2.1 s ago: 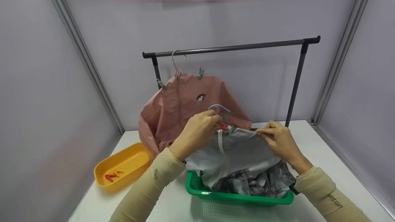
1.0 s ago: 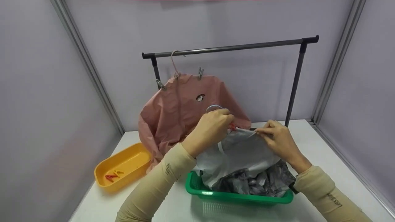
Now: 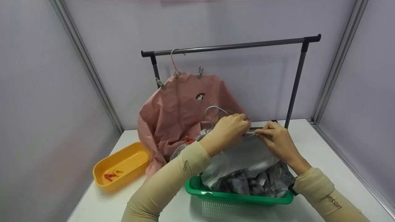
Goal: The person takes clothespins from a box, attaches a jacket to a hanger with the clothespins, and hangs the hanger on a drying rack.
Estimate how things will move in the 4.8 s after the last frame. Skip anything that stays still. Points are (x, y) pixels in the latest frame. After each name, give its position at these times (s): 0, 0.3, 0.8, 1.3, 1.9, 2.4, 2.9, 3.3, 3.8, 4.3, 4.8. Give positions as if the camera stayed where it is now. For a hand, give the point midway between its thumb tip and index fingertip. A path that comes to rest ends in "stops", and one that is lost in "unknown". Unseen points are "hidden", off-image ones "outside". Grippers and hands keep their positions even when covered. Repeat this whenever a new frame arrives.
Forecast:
grey and white zip jacket: (239, 160) (239, 160) (239, 161) (237, 161) (236, 161) (235, 161) (234, 161) (232, 160) (233, 160) (231, 158) (230, 157)
light blue hanger: (210, 120) (210, 120) (214, 120) (216, 120) (216, 119) (217, 119) (216, 119) (216, 116) (217, 115) (213, 113) (212, 111)
red clothespin: (244, 130) (245, 129) (247, 128) (248, 127) (249, 127) (249, 127) (249, 126) (248, 125) (249, 126) (245, 122) (244, 121)
left hand: (243, 129) (246, 129) (245, 133) (208, 134) (187, 132) (187, 136) (187, 145) (185, 148) (184, 147) (180, 147) (179, 147)
right hand: (255, 134) (255, 135) (257, 133) (258, 132) (259, 132) (259, 132) (259, 131) (257, 129) (259, 132) (262, 132) (269, 137)

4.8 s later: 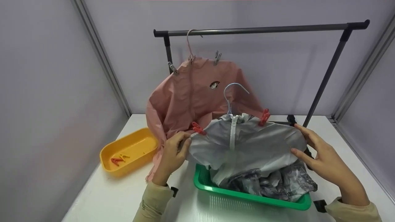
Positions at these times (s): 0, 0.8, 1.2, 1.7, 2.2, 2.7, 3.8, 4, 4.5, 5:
grey and white zip jacket: (246, 155) (244, 154) (243, 152) (243, 151) (243, 152) (242, 147) (239, 117) (238, 121) (235, 118) (235, 122)
light blue hanger: (229, 104) (226, 101) (223, 98) (223, 99) (223, 98) (219, 92) (223, 44) (224, 45) (217, 41) (220, 47)
red clothespin: (265, 117) (263, 113) (259, 109) (259, 109) (260, 109) (258, 102) (262, 58) (262, 59) (251, 52) (251, 58)
red clothespin: (198, 129) (197, 128) (194, 127) (194, 127) (194, 127) (191, 123) (195, 79) (194, 79) (192, 74) (196, 78)
left hand: (190, 140) (189, 138) (187, 138) (186, 137) (186, 138) (184, 134) (184, 93) (184, 94) (184, 88) (188, 92)
right hand: (292, 137) (294, 150) (287, 153) (285, 156) (284, 155) (282, 158) (282, 158) (284, 166) (284, 168) (282, 168)

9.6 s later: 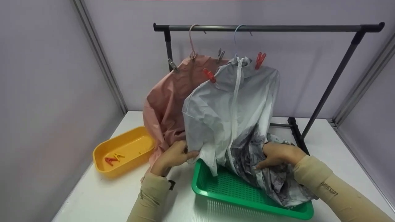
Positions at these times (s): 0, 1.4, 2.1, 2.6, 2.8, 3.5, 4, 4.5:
left hand: (197, 153) (200, 151) (191, 144) (185, 140) (184, 140) (186, 145) (187, 145) (190, 160)
right hand: (262, 165) (264, 157) (270, 133) (276, 104) (276, 95) (267, 136) (268, 141) (266, 152)

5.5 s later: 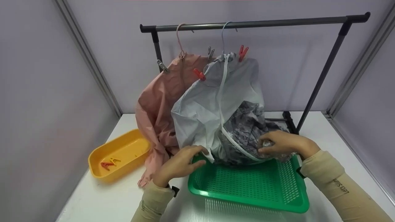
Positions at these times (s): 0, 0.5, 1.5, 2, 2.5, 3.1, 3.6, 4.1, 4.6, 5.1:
grey and white zip jacket: (223, 117) (224, 116) (224, 117) (225, 117) (222, 113) (218, 107) stops
left hand: (206, 158) (208, 161) (208, 162) (207, 161) (202, 147) (192, 135) (196, 143) (196, 145) (212, 159) (218, 161)
right hand: (258, 153) (254, 167) (251, 171) (256, 167) (257, 147) (253, 112) (254, 132) (255, 138) (263, 150) (266, 155)

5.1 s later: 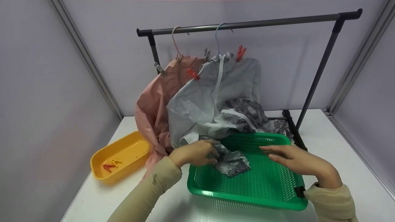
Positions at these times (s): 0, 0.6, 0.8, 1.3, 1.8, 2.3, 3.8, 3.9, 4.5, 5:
left hand: (216, 160) (215, 160) (215, 155) (202, 128) (189, 142) (193, 145) (179, 150) (177, 151) (194, 143) (205, 135)
right hand: (263, 153) (266, 158) (268, 159) (271, 158) (273, 157) (274, 157) (274, 156) (275, 155) (279, 152) (287, 150)

